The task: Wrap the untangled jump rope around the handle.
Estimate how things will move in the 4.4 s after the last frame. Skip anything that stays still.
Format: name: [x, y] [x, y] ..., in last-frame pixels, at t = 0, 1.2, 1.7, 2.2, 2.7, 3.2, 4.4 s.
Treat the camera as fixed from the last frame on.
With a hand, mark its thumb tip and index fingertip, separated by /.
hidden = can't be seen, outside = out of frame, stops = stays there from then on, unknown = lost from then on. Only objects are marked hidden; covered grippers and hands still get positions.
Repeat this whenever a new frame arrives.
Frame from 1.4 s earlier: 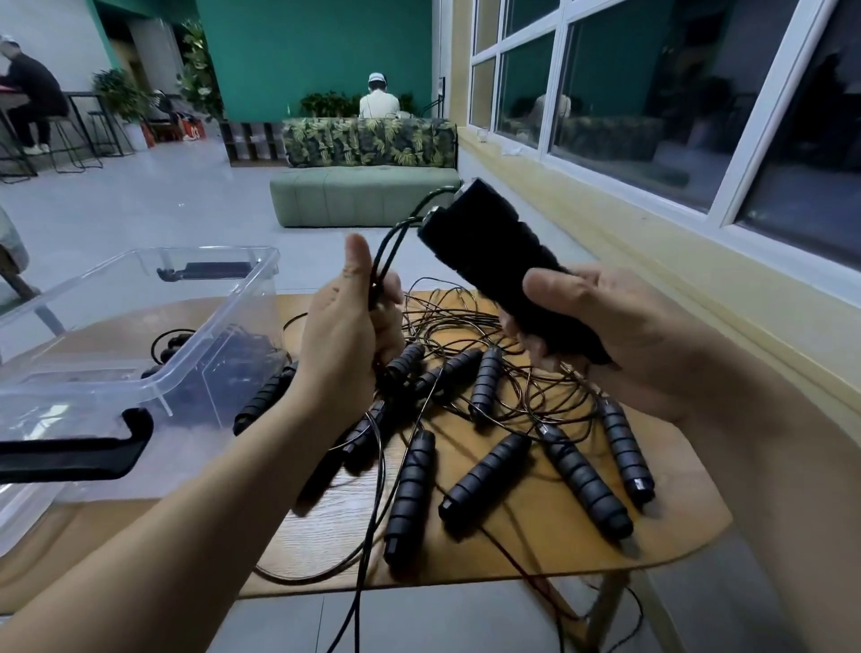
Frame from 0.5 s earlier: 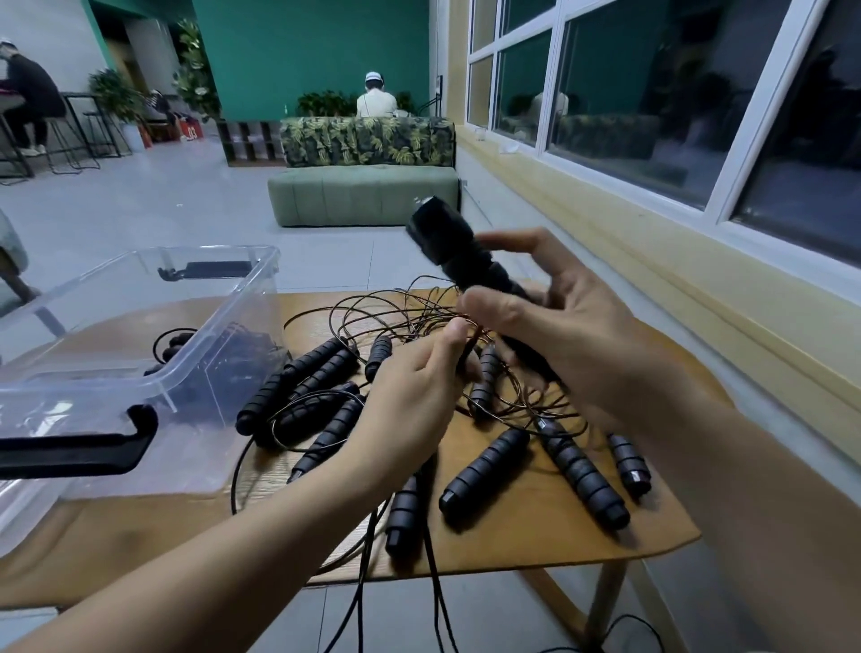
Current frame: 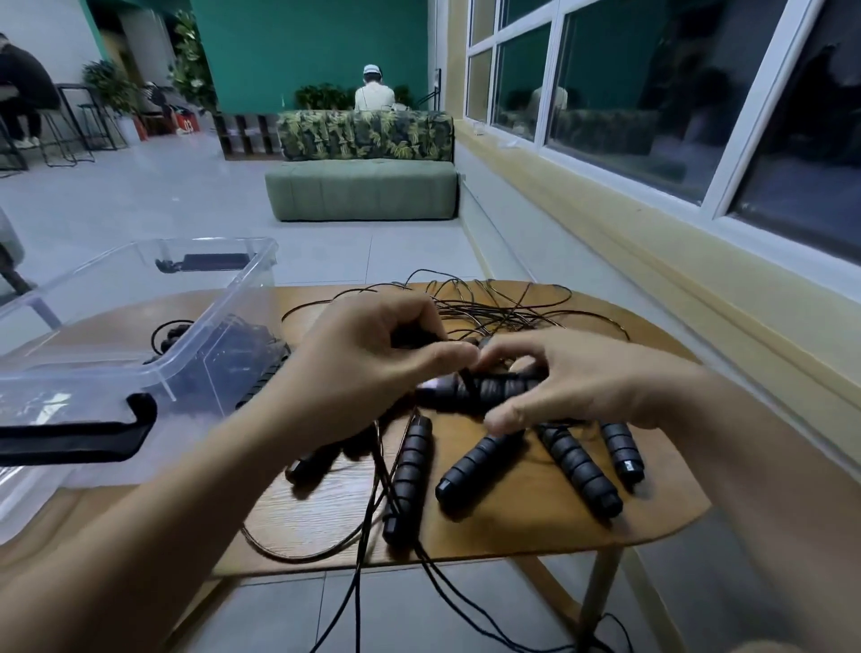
black jump rope with foam handles: [491, 392] [479, 393] [469, 314] [507, 296] [468, 380] [512, 257] [467, 280]
left hand: [473, 353]/[439, 362] [430, 334]/[419, 363] [439, 329]/[428, 372] [476, 364]/[473, 393] [437, 325]/[423, 348] [487, 366]/[486, 402] [463, 344]/[472, 386]
right hand: [485, 427]/[463, 372] [477, 427]/[479, 380] [492, 341]/[483, 312] [491, 323]/[523, 297] [501, 407]/[483, 363] [516, 282]/[535, 257] [525, 258]/[516, 272]

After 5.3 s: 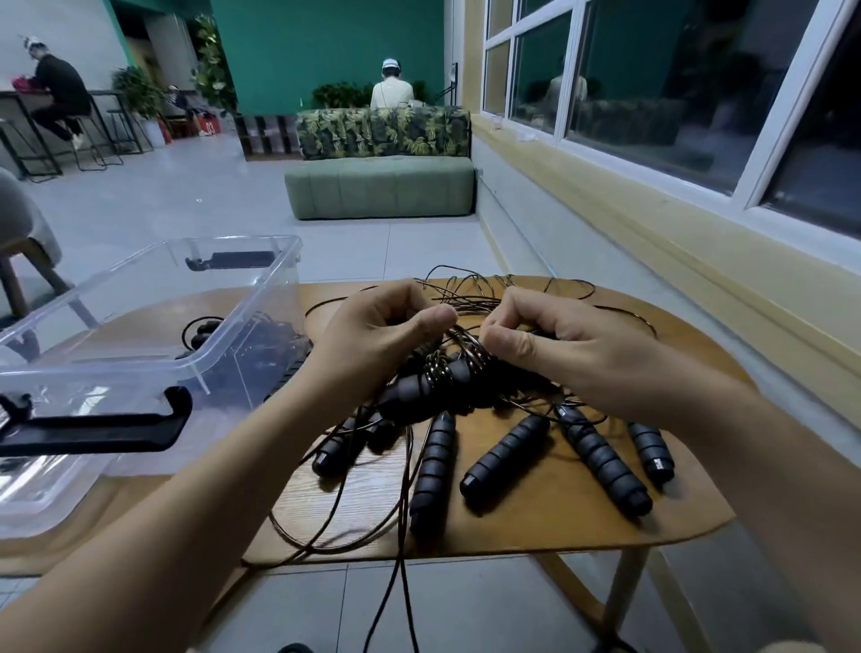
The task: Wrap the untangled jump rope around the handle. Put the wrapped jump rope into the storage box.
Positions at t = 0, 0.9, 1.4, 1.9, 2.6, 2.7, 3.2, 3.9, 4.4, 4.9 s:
black jump rope with foam handles: [455, 377] [542, 256] [486, 360] [480, 302] [465, 291] [451, 289] [344, 267] [189, 268] [210, 368] [216, 375]
left hand: [456, 311]/[422, 337] [551, 385]/[524, 415] [480, 320]/[458, 345] [441, 316]/[431, 353] [470, 271]/[494, 305] [435, 269]/[486, 294] [360, 251]/[371, 260] [193, 301]/[190, 248] [183, 396]/[210, 373] [201, 395]/[201, 367]
right hand: [487, 328]/[497, 349] [592, 218]/[597, 254] [501, 324]/[517, 337] [540, 251]/[551, 283] [502, 270]/[517, 284] [484, 284]/[502, 290] [367, 282]/[406, 266] [224, 287]/[231, 254] [227, 296]/[238, 273] [227, 294]/[239, 275]

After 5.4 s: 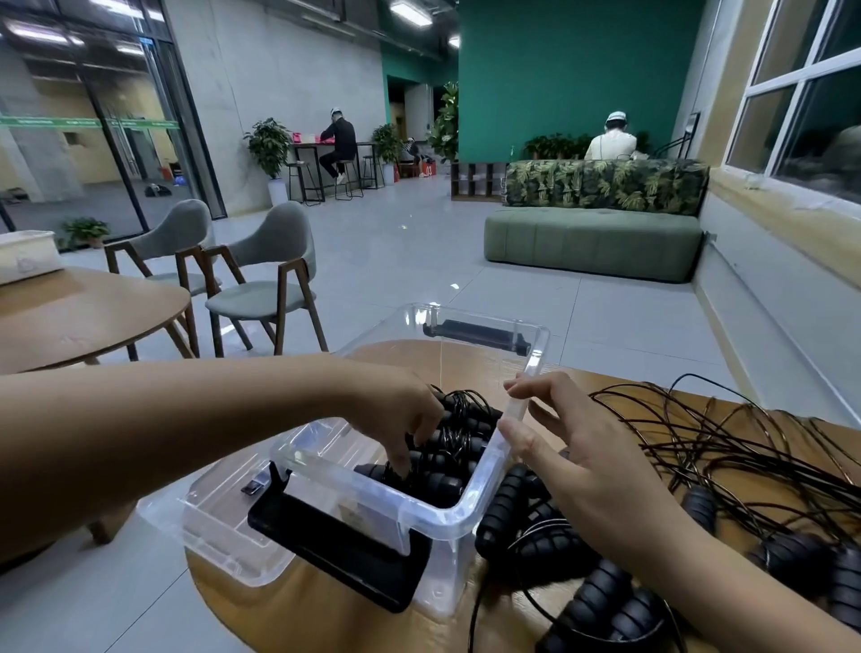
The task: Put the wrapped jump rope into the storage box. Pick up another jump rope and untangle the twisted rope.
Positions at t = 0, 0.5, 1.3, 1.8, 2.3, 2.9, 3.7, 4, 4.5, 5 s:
black jump rope with foam handles: [424, 482] [438, 476] [451, 473] [435, 471] hidden hidden hidden hidden hidden hidden
black jump rope with foam handles: hidden hidden hidden hidden [763, 581] [722, 538] outside outside outside outside
left hand: [407, 475]/[419, 441] [409, 491]/[417, 485] [404, 504]/[432, 514] [448, 417]/[463, 421] [715, 517]/[708, 515] [751, 567]/[686, 522] outside outside [787, 550]/[787, 572] outside
right hand: [509, 425]/[510, 398] [509, 436]/[502, 403] [502, 432]/[493, 403] [596, 460]/[571, 419] outside/[857, 618] outside outside outside outside outside

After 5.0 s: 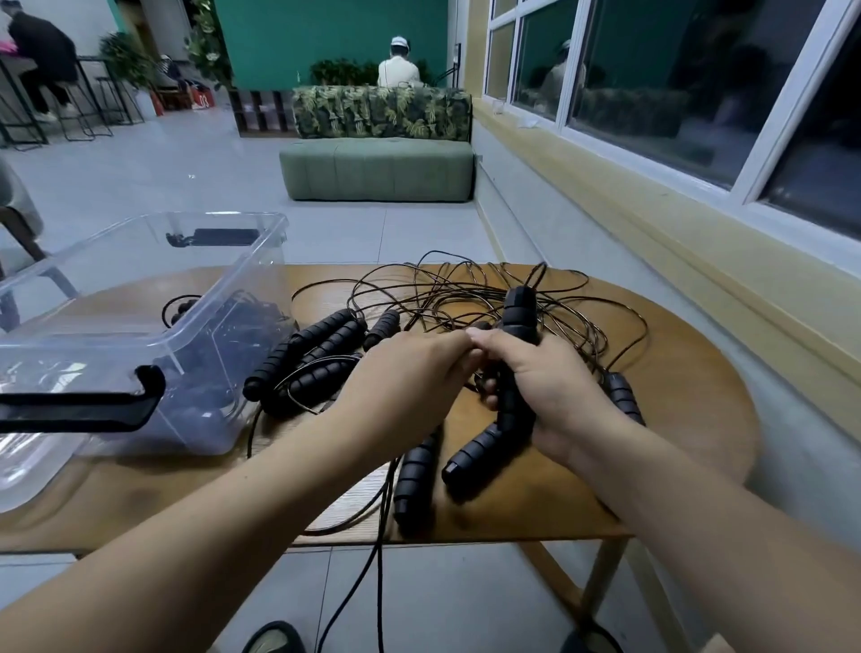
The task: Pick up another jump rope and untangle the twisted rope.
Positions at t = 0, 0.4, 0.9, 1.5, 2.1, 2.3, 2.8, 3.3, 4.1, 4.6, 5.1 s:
black jump rope with foam handles: [517, 357] [623, 305] [532, 352] [610, 305] [533, 344] [529, 355] [620, 297] [533, 341] [536, 338] [634, 282] [535, 332]
left hand: [479, 349]/[470, 360] [433, 328]/[424, 347] [473, 335]/[456, 349] [447, 336]/[441, 350] [467, 331]/[468, 329] [464, 338]/[467, 335] [442, 337]/[435, 356] [470, 345]/[465, 359] [476, 340]/[463, 352] [462, 339]/[447, 356] [482, 336]/[475, 357]
right hand: [468, 331]/[476, 343] [577, 267]/[581, 276] [481, 326]/[487, 338] [563, 270]/[561, 274] [480, 316]/[485, 327] [476, 327]/[476, 332] [573, 258]/[583, 265] [484, 318]/[487, 320] [487, 316]/[487, 319] [580, 255]/[579, 262] [481, 324]/[483, 325]

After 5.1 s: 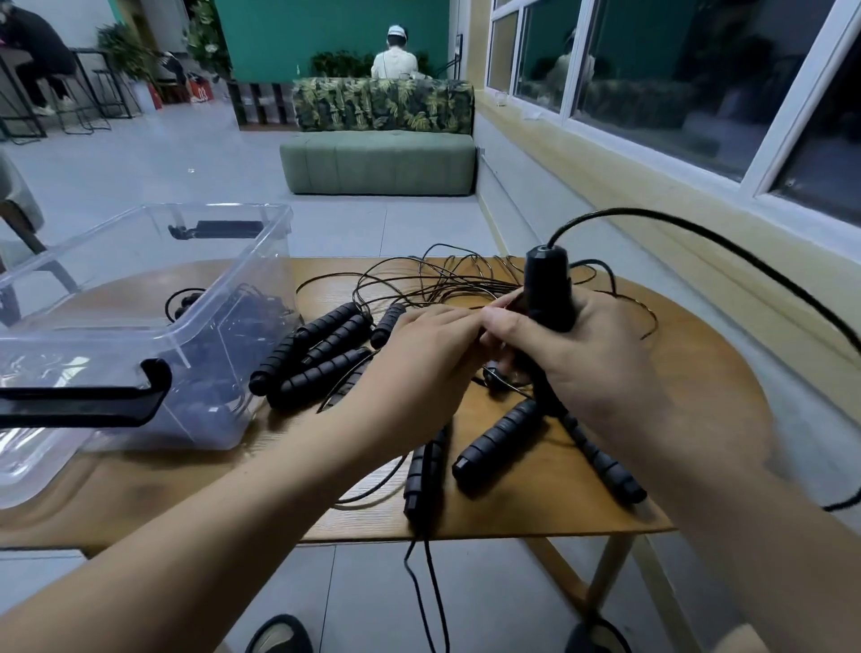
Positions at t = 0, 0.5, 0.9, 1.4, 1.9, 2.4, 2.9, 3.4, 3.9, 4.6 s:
black jump rope with foam handles: [550, 326] [679, 273] [550, 341] [684, 279] [570, 335] [611, 317] [600, 317] [706, 266] [552, 354] [617, 316]
left hand: [495, 330]/[488, 351] [461, 337]/[447, 379] [484, 346]/[470, 377] [461, 330]/[446, 366] [493, 335]/[470, 369] [472, 334]/[452, 369] [482, 337]/[466, 371] [450, 328]/[438, 359] [485, 340]/[478, 366] [472, 335]/[448, 365]
right hand: [495, 318]/[495, 318] [627, 234]/[621, 246] [495, 330]/[493, 327] [627, 245]/[624, 251] [514, 317]/[512, 322] [556, 290]/[553, 290] [547, 293]/[543, 298] [643, 236]/[635, 246] [492, 331]/[497, 348] [559, 277]/[563, 294]

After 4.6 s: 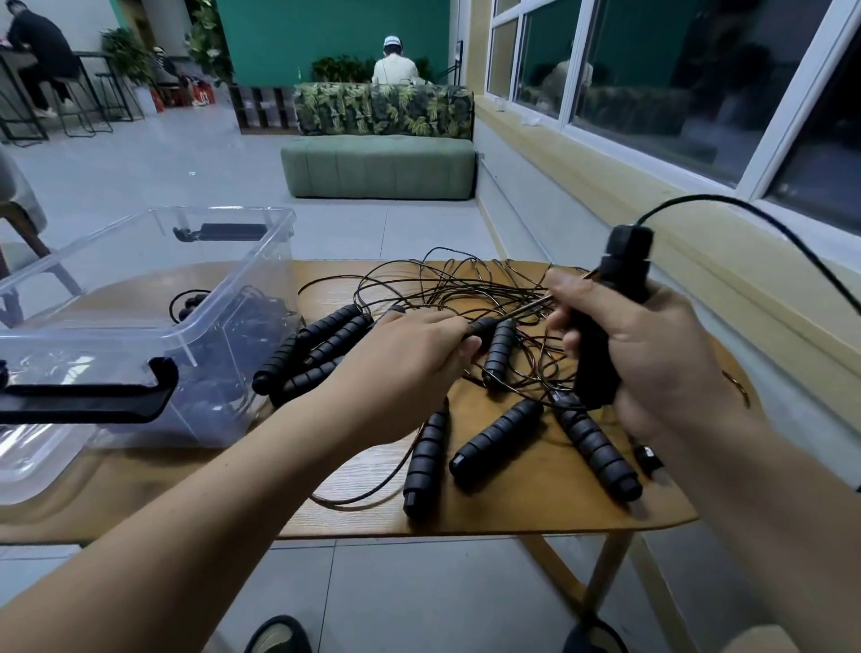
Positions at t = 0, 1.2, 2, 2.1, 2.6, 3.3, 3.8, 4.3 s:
black jump rope with foam handles: [612, 316] [607, 317] [560, 346] [565, 341] [660, 293] [675, 288] [581, 326] [591, 318]
left hand: [472, 334]/[448, 364] [508, 333]/[506, 361] [482, 333]/[465, 358] [486, 334]/[466, 359] [447, 320]/[442, 329] [464, 317]/[459, 342] [493, 325]/[476, 359] [483, 317]/[474, 349]
right hand: [555, 279]/[560, 295] [555, 274]/[554, 294] [507, 321]/[504, 323] [514, 316]/[510, 321] [602, 256]/[603, 276] [625, 241]/[626, 260] [527, 296]/[527, 313] [534, 296]/[532, 299]

